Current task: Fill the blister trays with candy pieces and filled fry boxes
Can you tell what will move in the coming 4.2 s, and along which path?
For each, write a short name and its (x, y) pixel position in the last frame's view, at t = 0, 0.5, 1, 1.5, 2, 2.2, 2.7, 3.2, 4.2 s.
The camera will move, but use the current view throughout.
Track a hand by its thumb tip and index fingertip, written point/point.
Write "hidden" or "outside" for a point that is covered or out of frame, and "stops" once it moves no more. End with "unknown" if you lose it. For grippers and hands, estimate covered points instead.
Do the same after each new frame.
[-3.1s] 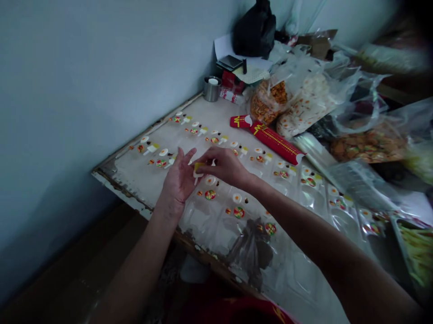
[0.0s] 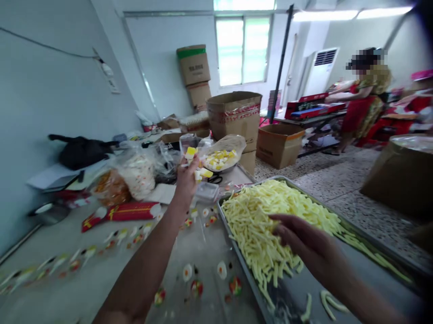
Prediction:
handful of yellow and white popsicle candies: (197, 167) outside outside outside outside outside outside outside (162, 287)
left hand: (200, 156)/(198, 154) outside outside outside outside outside (103, 320)/(121, 298) (125, 318)/(136, 313) (164, 253)/(170, 263)
right hand: (278, 231)/(270, 220) outside/(137, 322) outside (64, 323)/(78, 318) (119, 316)/(128, 300) (130, 308)/(136, 296) (121, 300)/(133, 302) unknown

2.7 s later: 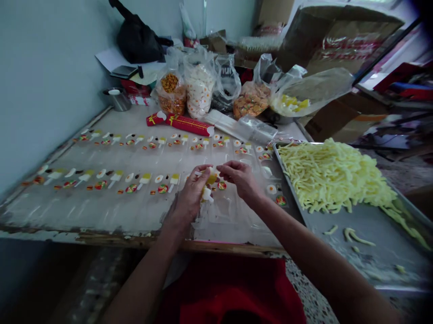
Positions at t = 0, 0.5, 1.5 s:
handful of yellow and white popsicle candies: (208, 186) (211, 191) (237, 174)
left hand: (212, 170)/(212, 167) (219, 177)/(221, 180) (248, 152)/(242, 164)

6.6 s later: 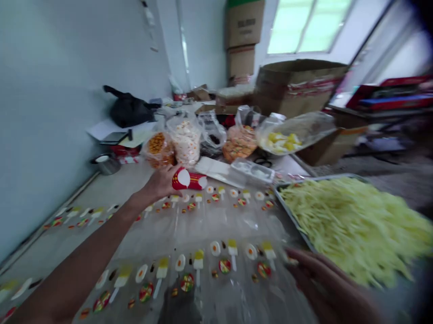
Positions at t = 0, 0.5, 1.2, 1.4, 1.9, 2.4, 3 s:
red paper fry box: (180, 178) (300, 275) (326, 278) (352, 299) outside (396, 292) outside
left hand: (182, 195)/(181, 166) (294, 276)/(306, 252) (325, 290)/(334, 256) (346, 306)/(360, 272) outside/(413, 301) outside/(400, 273) outside
right hand: (288, 262)/(284, 251) (317, 286)/(311, 292) (366, 279)/(351, 259) (381, 290)/(353, 263) (413, 303)/(391, 283) outside outside

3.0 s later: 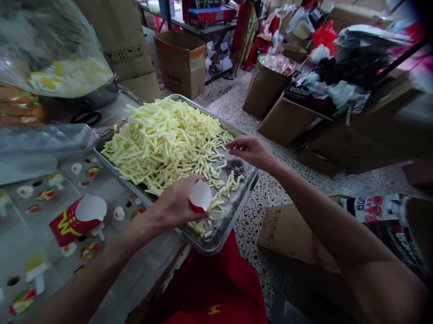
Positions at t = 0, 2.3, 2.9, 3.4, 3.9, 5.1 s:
red paper fry box: (200, 198) (200, 172) (199, 182) (182, 190) hidden (171, 204)
left hand: (210, 216)/(209, 184) (215, 186)/(207, 159) (208, 196)/(205, 169) (188, 201)/(187, 171) (207, 184)/(207, 166) (179, 213)/(169, 182)

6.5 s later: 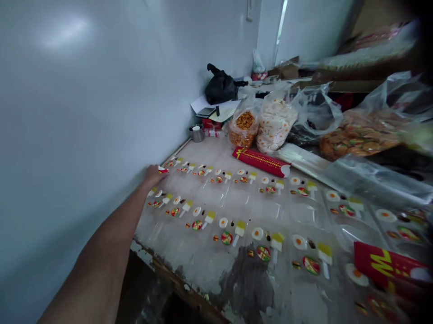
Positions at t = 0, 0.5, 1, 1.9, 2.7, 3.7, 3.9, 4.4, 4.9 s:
red paper fry box: (389, 268) (389, 268) (393, 257) outside outside hidden hidden hidden outside

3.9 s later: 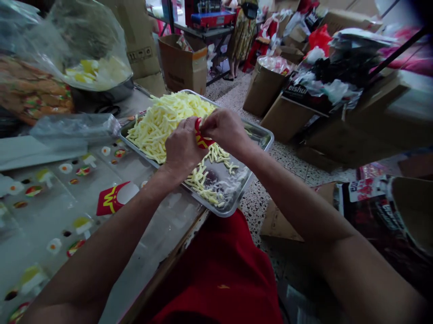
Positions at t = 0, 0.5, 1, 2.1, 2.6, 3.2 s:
red paper fry box: (202, 134) (188, 144) (178, 147) (197, 165) (186, 148) (158, 156)
left hand: (204, 146)/(200, 124) (196, 155)/(184, 130) (191, 158)/(175, 133) (199, 173)/(195, 153) (195, 155)/(184, 136) (173, 164)/(151, 141)
right hand: (205, 131)/(204, 134) (203, 150)/(196, 148) (210, 176)/(208, 176) (202, 160)/(199, 160) (186, 145)/(183, 148) (200, 180)/(192, 180)

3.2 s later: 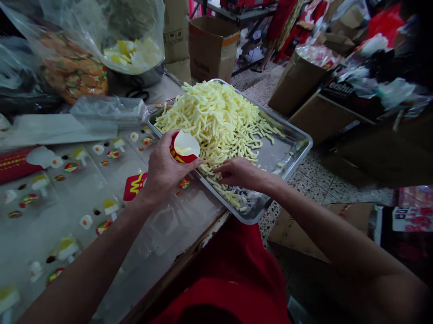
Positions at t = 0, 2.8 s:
right hand: (223, 179)/(215, 178) (158, 188)/(166, 191)

